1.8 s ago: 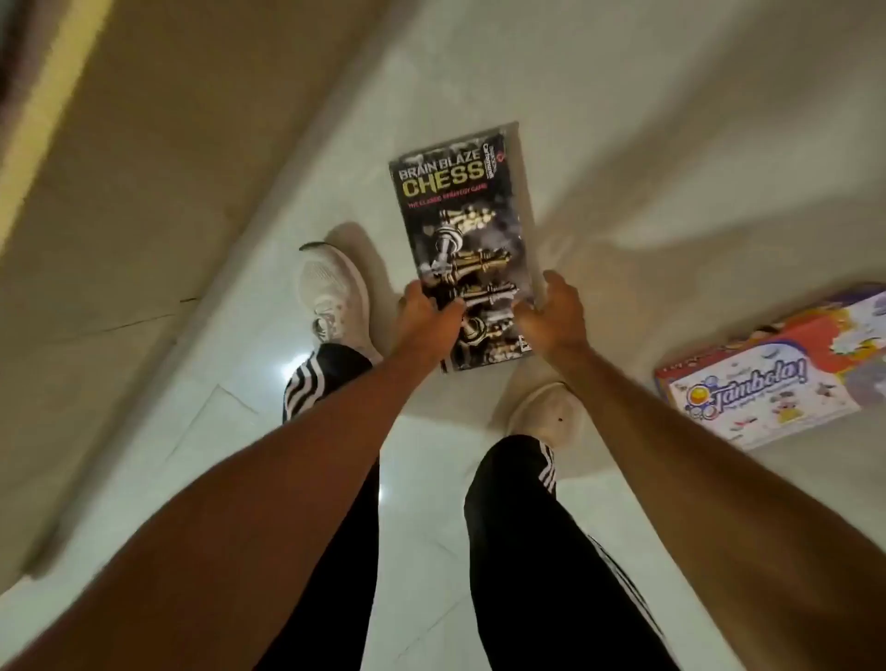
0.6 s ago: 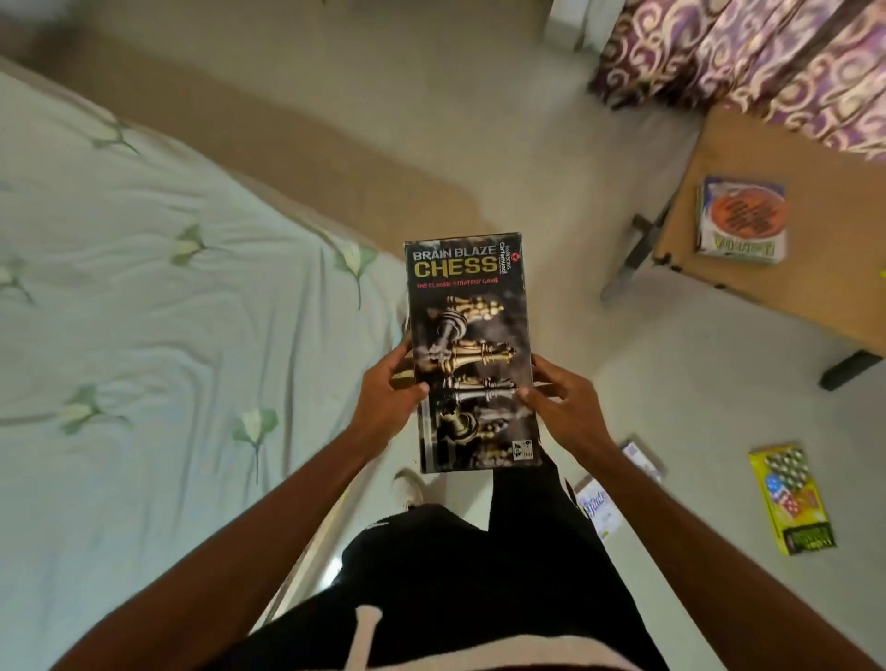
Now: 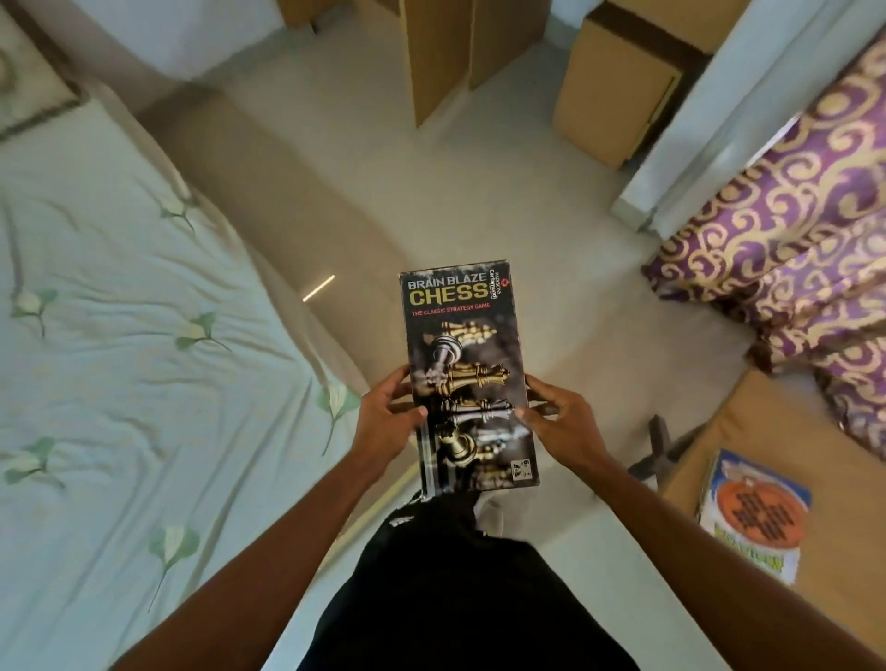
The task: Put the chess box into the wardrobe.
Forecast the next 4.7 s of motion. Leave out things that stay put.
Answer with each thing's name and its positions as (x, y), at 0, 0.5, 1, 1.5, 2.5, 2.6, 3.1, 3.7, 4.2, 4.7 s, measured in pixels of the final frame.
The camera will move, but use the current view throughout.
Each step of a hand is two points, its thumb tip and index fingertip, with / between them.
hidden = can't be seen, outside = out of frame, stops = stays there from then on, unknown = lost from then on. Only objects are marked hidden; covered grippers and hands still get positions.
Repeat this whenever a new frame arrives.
black chess box: (468, 376) (385, 124) outside outside outside outside outside outside outside outside
left hand: (426, 416)/(420, 364) (366, 187)/(353, 147) (266, 16)/outside outside outside outside outside outside outside outside
right hand: (517, 410)/(518, 375) (438, 169)/(434, 151) (330, 18)/(324, 7) outside outside outside outside outside outside outside

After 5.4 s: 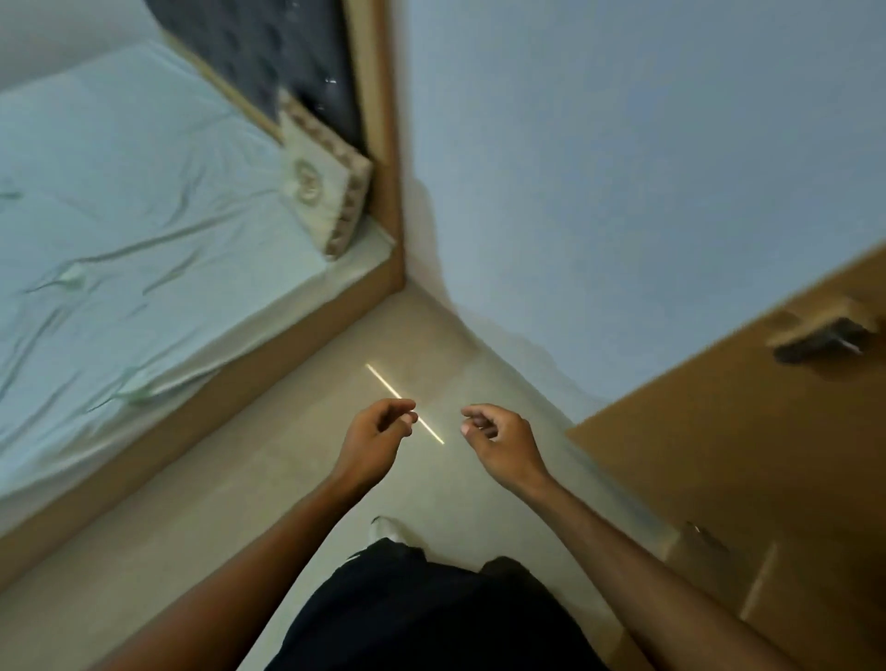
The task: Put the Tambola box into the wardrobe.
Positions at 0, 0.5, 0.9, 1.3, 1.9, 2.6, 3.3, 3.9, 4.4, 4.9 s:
left hand: (406, 420)/(416, 405) (83, 426)/(77, 412) outside outside outside unknown
right hand: (464, 425)/(460, 413) (150, 362)/(142, 357) outside outside outside unknown

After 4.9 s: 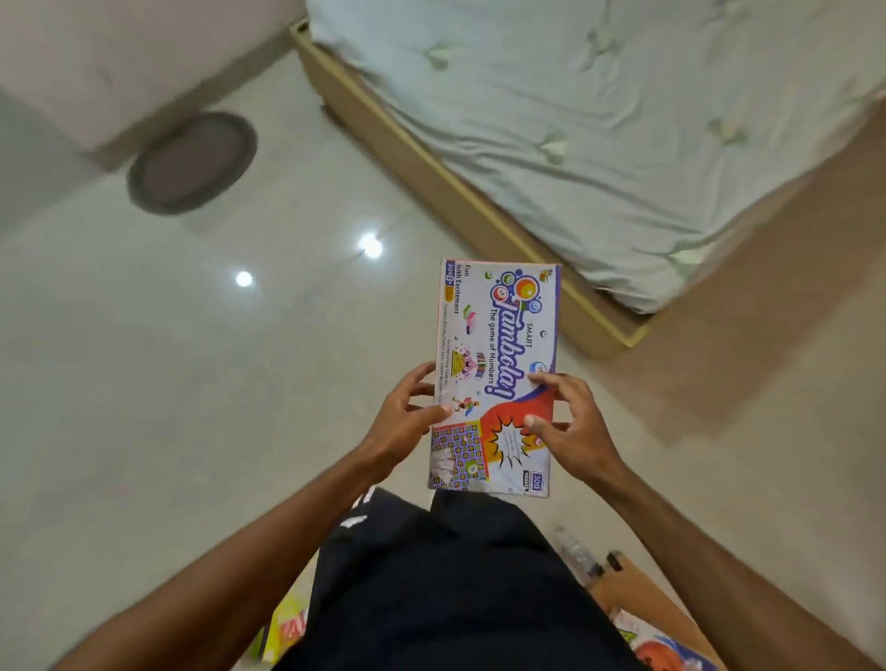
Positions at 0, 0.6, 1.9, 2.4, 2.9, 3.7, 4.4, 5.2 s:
white Tambola box: (496, 376) (800, 302) outside outside outside outside outside outside
left hand: (451, 404)/(437, 364) (743, 310)/(761, 261) outside outside outside outside outside outside
right hand: (527, 415)/(533, 378) (827, 353)/(854, 318) outside outside outside outside outside outside

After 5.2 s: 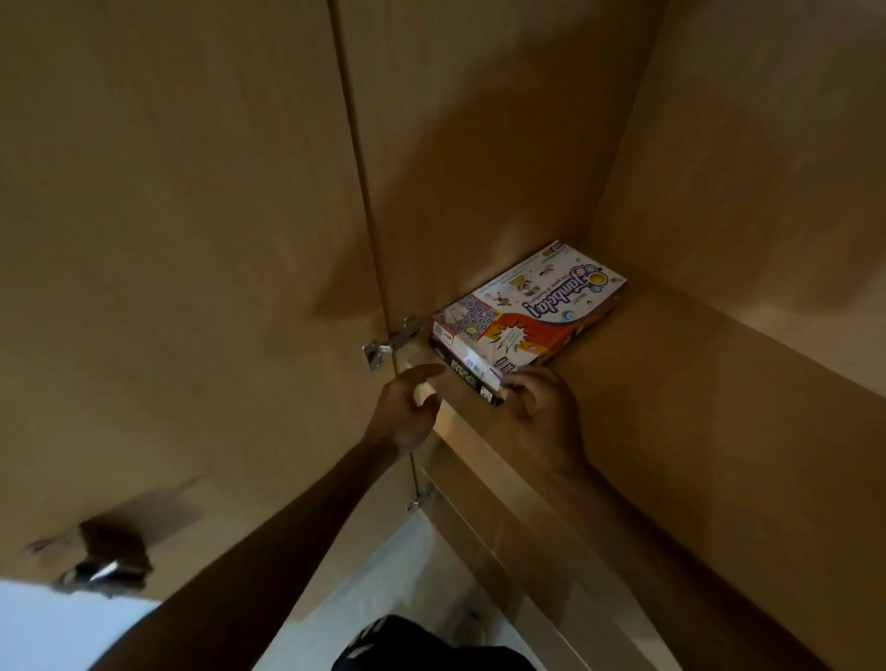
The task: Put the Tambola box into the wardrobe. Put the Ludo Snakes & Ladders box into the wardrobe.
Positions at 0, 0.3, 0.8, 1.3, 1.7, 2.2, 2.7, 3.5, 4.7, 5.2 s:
left hand: (434, 398)/(446, 371) (337, 511)/(341, 482) outside unknown
right hand: (510, 392)/(506, 381) (417, 489)/(410, 474) outside unknown

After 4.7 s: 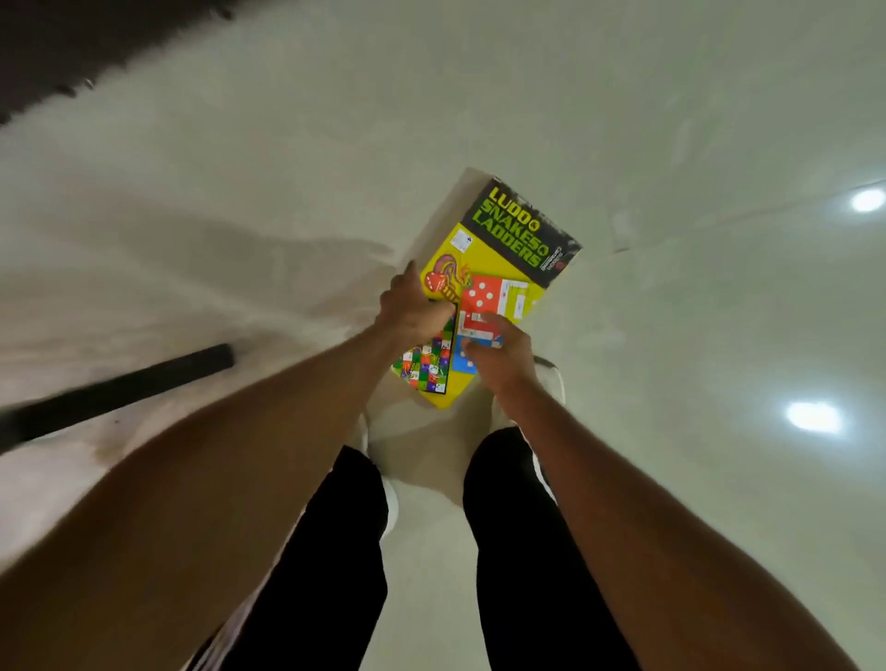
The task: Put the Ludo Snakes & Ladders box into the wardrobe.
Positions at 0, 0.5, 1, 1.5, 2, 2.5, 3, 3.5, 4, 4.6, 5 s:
yellow Ludo Snakes & Ladders box: (480, 288) (521, 282) hidden hidden hidden hidden hidden outside outside outside outside
left hand: (451, 310)/(423, 276) (411, 370)/(422, 299) unknown
right hand: (456, 342)/(474, 321) (543, 438)/(586, 341) unknown

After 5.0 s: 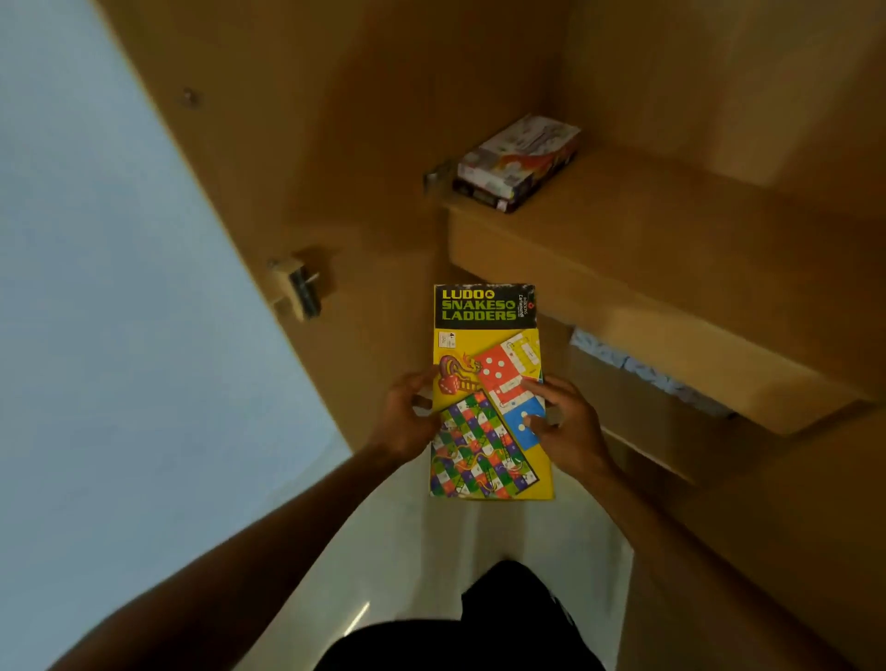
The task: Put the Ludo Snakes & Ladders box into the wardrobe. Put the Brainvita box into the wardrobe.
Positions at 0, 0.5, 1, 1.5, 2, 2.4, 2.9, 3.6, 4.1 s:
yellow Ludo Snakes & Ladders box: (489, 390) (531, 238) (524, 189) (518, 181) (521, 161) (517, 159) (506, 158) (506, 158) hidden
left hand: (453, 413)/(440, 369) (516, 215)/(510, 188) (518, 187)/(520, 156) (503, 181)/(501, 162) (482, 161)/(490, 150) (472, 181)/(484, 145) (476, 212)/(476, 198) (387, 462)/(379, 444) outside
right hand: (527, 418)/(523, 384) (570, 228)/(566, 208) (559, 165)/(558, 154) (544, 174)/(544, 156) (518, 178)/(518, 165) (519, 175)/(517, 164) (528, 191)/(525, 183) (422, 396)/(410, 395) outside

